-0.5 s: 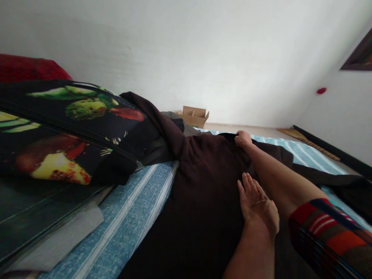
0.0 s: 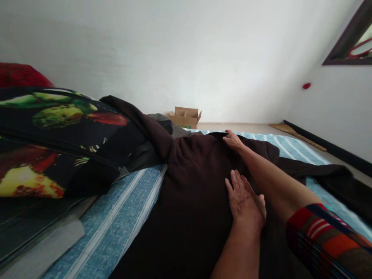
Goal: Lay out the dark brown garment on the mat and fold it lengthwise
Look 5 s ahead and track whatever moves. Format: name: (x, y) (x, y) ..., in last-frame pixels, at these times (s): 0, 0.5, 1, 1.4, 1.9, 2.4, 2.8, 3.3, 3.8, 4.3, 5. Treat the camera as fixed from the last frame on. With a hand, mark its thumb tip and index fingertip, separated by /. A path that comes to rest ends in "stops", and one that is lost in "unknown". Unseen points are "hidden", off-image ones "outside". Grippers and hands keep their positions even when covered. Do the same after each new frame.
dark brown long-sleeved garment: (224, 205) (227, 198) (227, 198) (227, 198) (227, 198) (223, 199) (223, 199) (225, 199) (224, 200) (223, 198) (226, 203)
left hand: (260, 195)/(242, 176) (258, 190)/(239, 174) (254, 189)/(237, 172) (241, 161)/(237, 156) (240, 156)/(234, 155) (213, 138)/(213, 132) (213, 139)/(211, 135) (211, 130)/(210, 127) (212, 135)/(209, 131) (212, 137)/(211, 129) (249, 153)/(246, 146)
right hand: (219, 138)/(221, 135) (234, 153)/(234, 151) (247, 172)/(242, 169) (250, 179)/(245, 177) (250, 182)/(243, 175) (250, 181)/(244, 176) stops

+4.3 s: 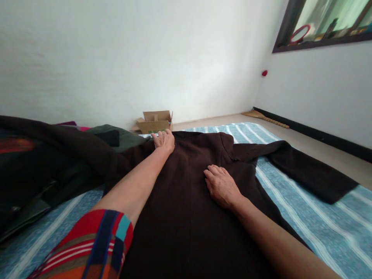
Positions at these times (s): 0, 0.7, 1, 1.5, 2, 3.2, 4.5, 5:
left hand: (171, 142)/(169, 134) (208, 151)/(206, 143) (214, 156)/(211, 148) (214, 156)/(210, 147) (219, 160)/(214, 152) (219, 159)/(213, 151) (217, 180)/(208, 167) (232, 198)/(215, 179)
right hand: (206, 179)/(203, 175) (206, 178)/(204, 176) (206, 177)/(208, 168) (207, 176)/(221, 163) (208, 179)/(220, 166) (207, 180)/(220, 166) (220, 199)/(229, 178) (242, 246)/(250, 208)

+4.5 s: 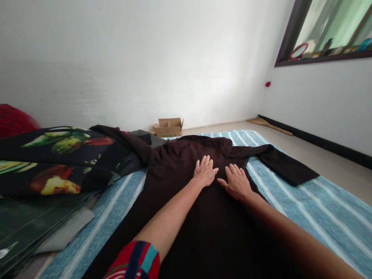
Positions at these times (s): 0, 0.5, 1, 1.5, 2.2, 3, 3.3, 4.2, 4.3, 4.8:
left hand: (217, 169)/(212, 161) (226, 179)/(216, 168) (234, 190)/(221, 176) (235, 195)/(223, 179) unknown
right hand: (218, 180)/(226, 168) (230, 203)/(239, 186) (234, 218)/(244, 197) unknown

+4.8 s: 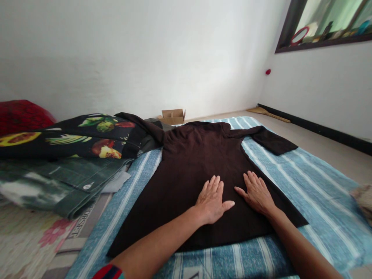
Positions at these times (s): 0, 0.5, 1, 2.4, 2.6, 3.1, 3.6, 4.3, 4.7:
dark brown long-sleeved garment: (201, 175) (201, 175) (201, 175) (199, 171) (200, 171) (200, 171) (200, 171) (199, 158) (199, 157)
left hand: (234, 201)/(223, 182) (236, 211)/(226, 189) (234, 211)/(225, 189) (244, 181)/(239, 168) (246, 184)/(238, 167) (247, 184)/(238, 168) (243, 178)/(238, 167) (225, 141)/(223, 138) (225, 138)/(222, 134)

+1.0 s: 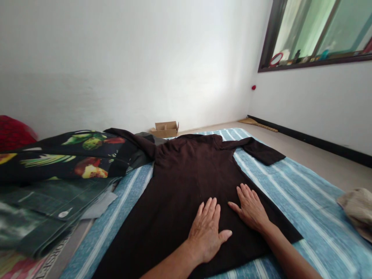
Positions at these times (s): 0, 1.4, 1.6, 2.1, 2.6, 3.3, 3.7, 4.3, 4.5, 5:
dark brown long-sleeved garment: (195, 190) (195, 186) (195, 185) (196, 187) (195, 186) (193, 173) (193, 172) (193, 170) (192, 173) (191, 175)
left hand: (231, 232)/(221, 206) (240, 196)/(233, 181) (242, 199)/(233, 181) (242, 199)/(233, 181) (238, 193)/(232, 181) (219, 154)/(217, 150) (218, 150)/(216, 147) unknown

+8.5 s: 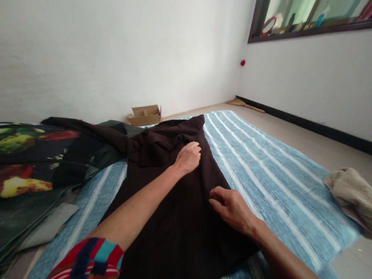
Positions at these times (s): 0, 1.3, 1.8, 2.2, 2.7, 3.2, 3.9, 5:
left hand: (200, 152)/(202, 153) (206, 167)/(202, 165) (207, 173)/(202, 172) (210, 187)/(206, 184) (213, 201)/(209, 195) (214, 217)/(207, 196) (227, 241)/(224, 216) (191, 188)/(195, 181)
right hand: (212, 201)/(210, 203) (234, 225)/(227, 210) (230, 231)/(223, 216) (230, 232)/(222, 218) (228, 240)/(221, 216) (228, 241)/(221, 217) (226, 240)/(222, 219) (194, 156)/(194, 152)

